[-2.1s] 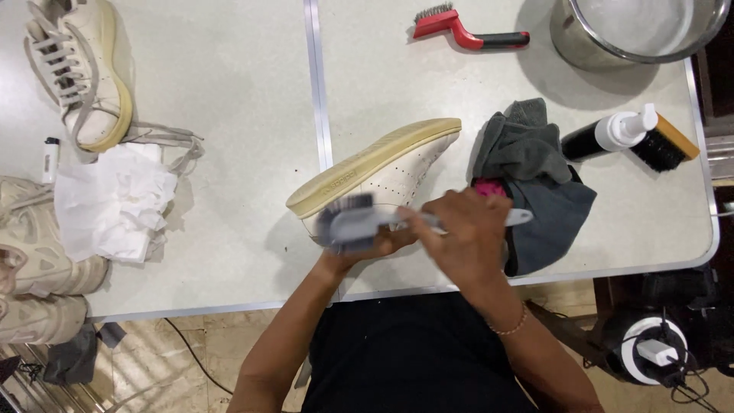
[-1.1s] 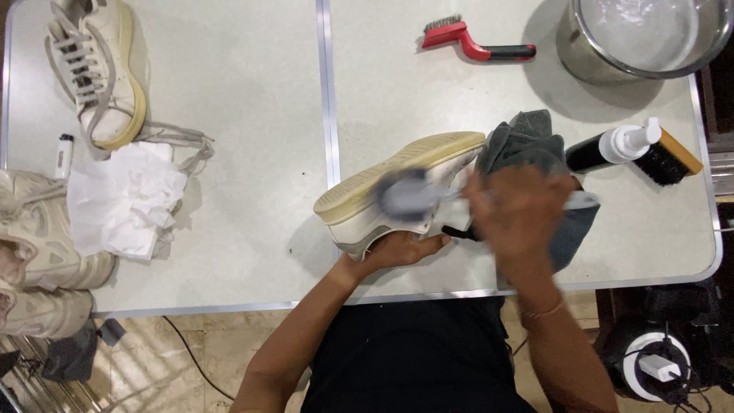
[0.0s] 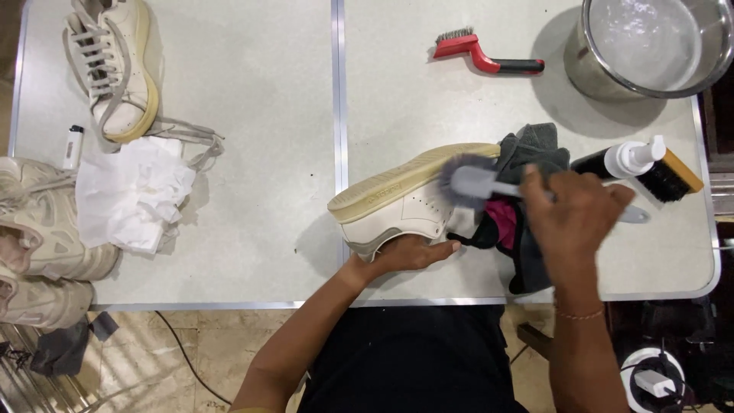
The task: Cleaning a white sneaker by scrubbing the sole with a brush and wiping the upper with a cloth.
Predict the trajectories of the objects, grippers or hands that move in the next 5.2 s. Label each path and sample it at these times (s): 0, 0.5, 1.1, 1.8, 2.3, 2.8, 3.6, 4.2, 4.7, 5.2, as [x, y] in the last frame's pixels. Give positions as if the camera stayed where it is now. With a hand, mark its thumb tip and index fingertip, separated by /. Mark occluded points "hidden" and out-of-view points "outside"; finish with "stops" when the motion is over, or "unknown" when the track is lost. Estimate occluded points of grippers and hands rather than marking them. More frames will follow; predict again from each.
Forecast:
white unlaced sneaker with yellowish sole: [411, 198] [408, 196] [414, 197] [401, 185] [402, 186] [405, 186] [407, 186] stops
grey long-handled scrub brush: [528, 194] [520, 190] [529, 193] [507, 201] [503, 193] [504, 159] [517, 176] [526, 189] [521, 190] [490, 199]
left hand: [458, 241]/[451, 226] [459, 240]/[425, 251] [467, 252]/[435, 255] [440, 241]/[422, 195] [296, 207]/[315, 203] [342, 191]/[331, 186] [352, 183]/[339, 164] [360, 188]/[349, 164] [353, 188]/[342, 165] [357, 187]/[342, 163]
right hand: [530, 166]/[542, 202] [518, 168]/[529, 203] [538, 168]/[545, 190] [516, 176]/[525, 208] [512, 162]/[517, 207] [510, 133]/[503, 139] [523, 147]/[515, 180] [533, 168]/[542, 208] [522, 168]/[525, 191] [496, 176]/[500, 202]

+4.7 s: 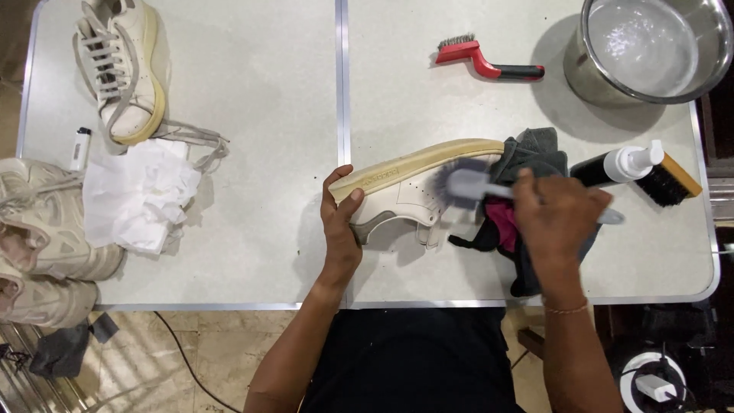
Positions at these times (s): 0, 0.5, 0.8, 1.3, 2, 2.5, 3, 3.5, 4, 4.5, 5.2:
white unlaced sneaker with yellowish sole: [413, 186] [413, 188] [415, 189] [413, 189] [415, 192] [411, 193] [410, 196] [414, 196] [426, 196] [433, 194] [425, 197]
grey long-handled scrub brush: [521, 195] [491, 204] [485, 207] [532, 190] [495, 189] [531, 179] [526, 176] [487, 192] [471, 202] [467, 209] [494, 198]
left hand: [357, 192]/[346, 169] [361, 190]/[346, 167] [361, 192]/[346, 170] [361, 194]/[347, 172] [365, 197]/[352, 173] [364, 197]/[351, 170] [349, 191]/[351, 173] [348, 196]/[355, 184] [371, 200]/[366, 181] [385, 209]/[370, 180] [368, 200]/[363, 183]
right hand: [521, 173]/[525, 197] [496, 181]/[500, 207] [498, 182]/[500, 211] [541, 171]/[542, 195] [506, 166]/[513, 198] [536, 155]/[538, 177] [521, 151]/[532, 176] [491, 168]/[505, 203] [474, 175]/[486, 197] [471, 180]/[485, 204] [502, 174]/[509, 203]

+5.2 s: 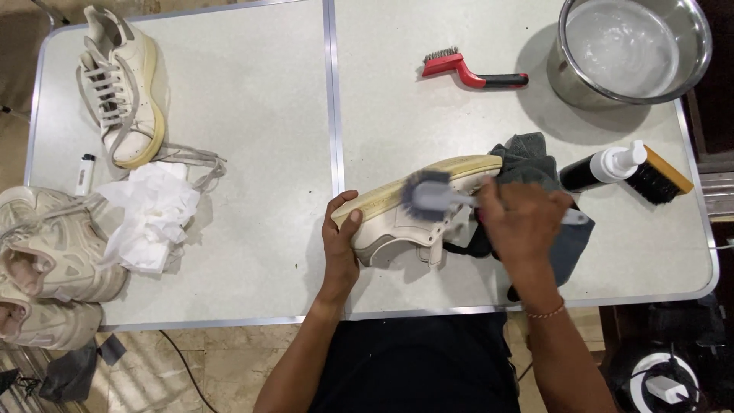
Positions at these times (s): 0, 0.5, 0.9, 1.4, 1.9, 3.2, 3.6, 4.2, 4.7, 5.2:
white unlaced sneaker with yellowish sole: [414, 205] [414, 202] [413, 199] [409, 194] [410, 191] [420, 200] [414, 204] [418, 199] stops
grey long-handled scrub brush: [482, 203] [479, 211] [476, 215] [479, 211] [494, 199] [472, 211] [492, 198] [458, 217] [463, 223] [452, 228]
left hand: [358, 211]/[354, 194] [358, 206]/[357, 193] [348, 200]/[357, 192] [341, 192]/[356, 189] [338, 193]/[354, 190] [370, 204]/[360, 187] [360, 206]/[355, 190] [368, 206]/[359, 190] stops
right hand: [488, 180]/[497, 208] [491, 187]/[496, 215] [490, 190]/[494, 217] [493, 188]/[496, 219] [504, 178]/[505, 211] [482, 186]/[492, 216] [505, 175]/[512, 198] [472, 190]/[481, 219] [476, 196]/[486, 226] [464, 201]/[474, 229]

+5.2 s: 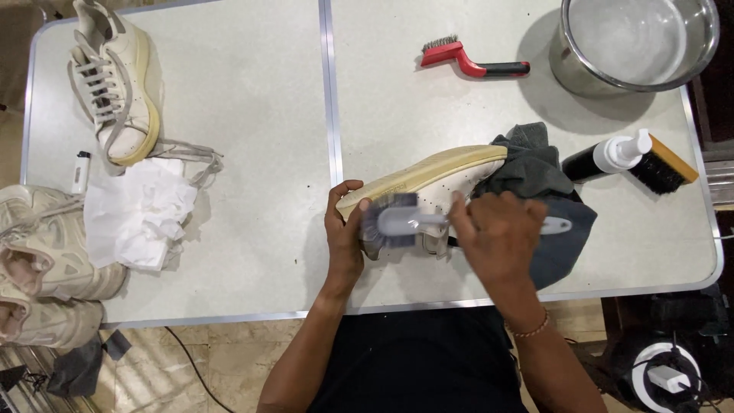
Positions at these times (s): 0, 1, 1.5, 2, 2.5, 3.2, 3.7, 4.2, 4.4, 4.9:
white unlaced sneaker with yellowish sole: [420, 195] [419, 193] [418, 191] [418, 193] [416, 194] [412, 186] [412, 183] [378, 192] [350, 221] [389, 233]
grey long-handled scrub brush: [452, 221] [424, 236] [475, 215] [481, 212] [504, 198] [510, 188] [525, 182] [536, 160] [507, 138] [472, 136]
left hand: [368, 200]/[360, 182] [358, 199]/[361, 181] [361, 196]/[358, 182] [365, 197]/[357, 183] [363, 198]/[355, 184] [341, 179]/[356, 177] [339, 183]/[357, 180] [305, 199]/[329, 191] [271, 225]/[296, 213] [307, 227]/[328, 214]
right hand: [464, 194]/[475, 223] [429, 210]/[446, 230] [494, 189]/[496, 222] [496, 186]/[499, 219] [514, 175]/[512, 211] [516, 170]/[514, 210] [539, 164]/[527, 208] [531, 150]/[535, 185] [489, 143]/[496, 151] [511, 158]/[522, 121]

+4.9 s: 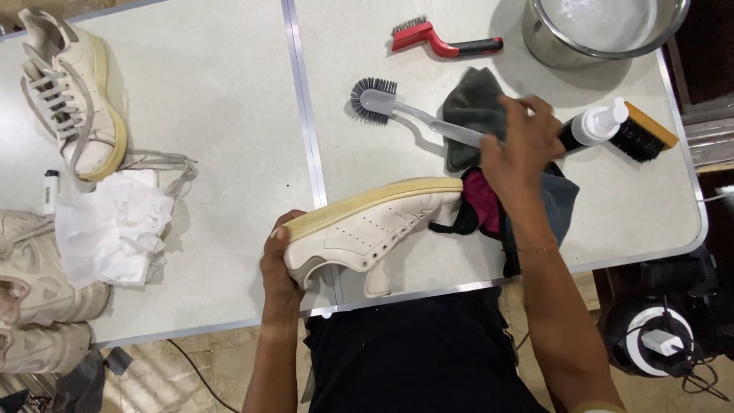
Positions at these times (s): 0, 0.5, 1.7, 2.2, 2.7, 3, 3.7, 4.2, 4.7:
white unlaced sneaker with yellowish sole: [369, 227] [388, 214] [377, 196] [379, 189] [387, 190] [385, 191] [383, 193] [361, 189] [360, 185]
grey long-handled scrub brush: [431, 122] [433, 116] [433, 116] [433, 116] [433, 116] [433, 116] [433, 116] [433, 116] [463, 68]
grey-green wiping cloth: [479, 115] [496, 133] [444, 161] [400, 194] [387, 252] [492, 163] [482, 184] [495, 174] [495, 174]
left hand: [283, 230]/[305, 213] [316, 208]/[326, 195] [326, 212]/[317, 193] [324, 209]/[322, 194] [311, 206]/[324, 192] [307, 199]/[322, 187] [310, 201]/[319, 188] [269, 207]/[300, 191] [269, 205]/[301, 190]
right hand: [487, 138]/[494, 99] [511, 161]/[520, 136] [438, 163]/[438, 129] [360, 222]/[370, 184] [411, 266]/[392, 244] [499, 155]/[495, 147] [507, 189]/[512, 171] [455, 141]/[449, 103] [461, 89]/[469, 87]

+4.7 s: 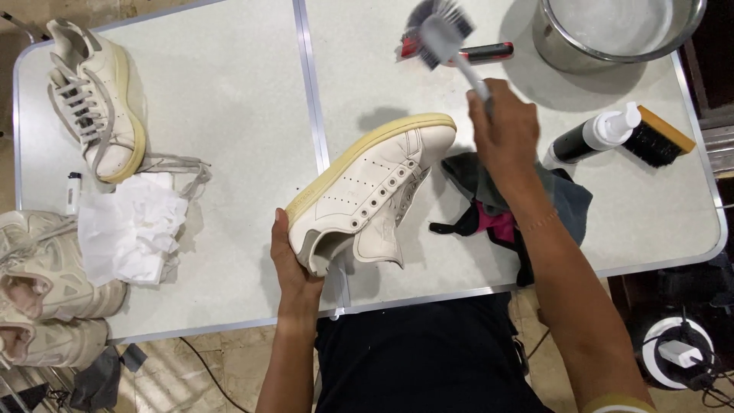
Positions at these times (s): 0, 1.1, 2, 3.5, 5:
white unlaced sneaker with yellowish sole: [367, 189] [385, 182] [376, 159] [413, 139] [418, 178]
grey long-handled scrub brush: [470, 76] [480, 178] [449, 224] [469, 179] [477, 185]
left hand: [278, 208]/[309, 194] [304, 195]/[334, 186] [291, 187]/[320, 175] [395, 148]/[399, 171] [364, 159]/[408, 163]
right hand: [468, 96]/[476, 94] [483, 189]/[477, 187] [454, 229]/[453, 224] [480, 176]/[469, 186] [473, 193]/[474, 200]

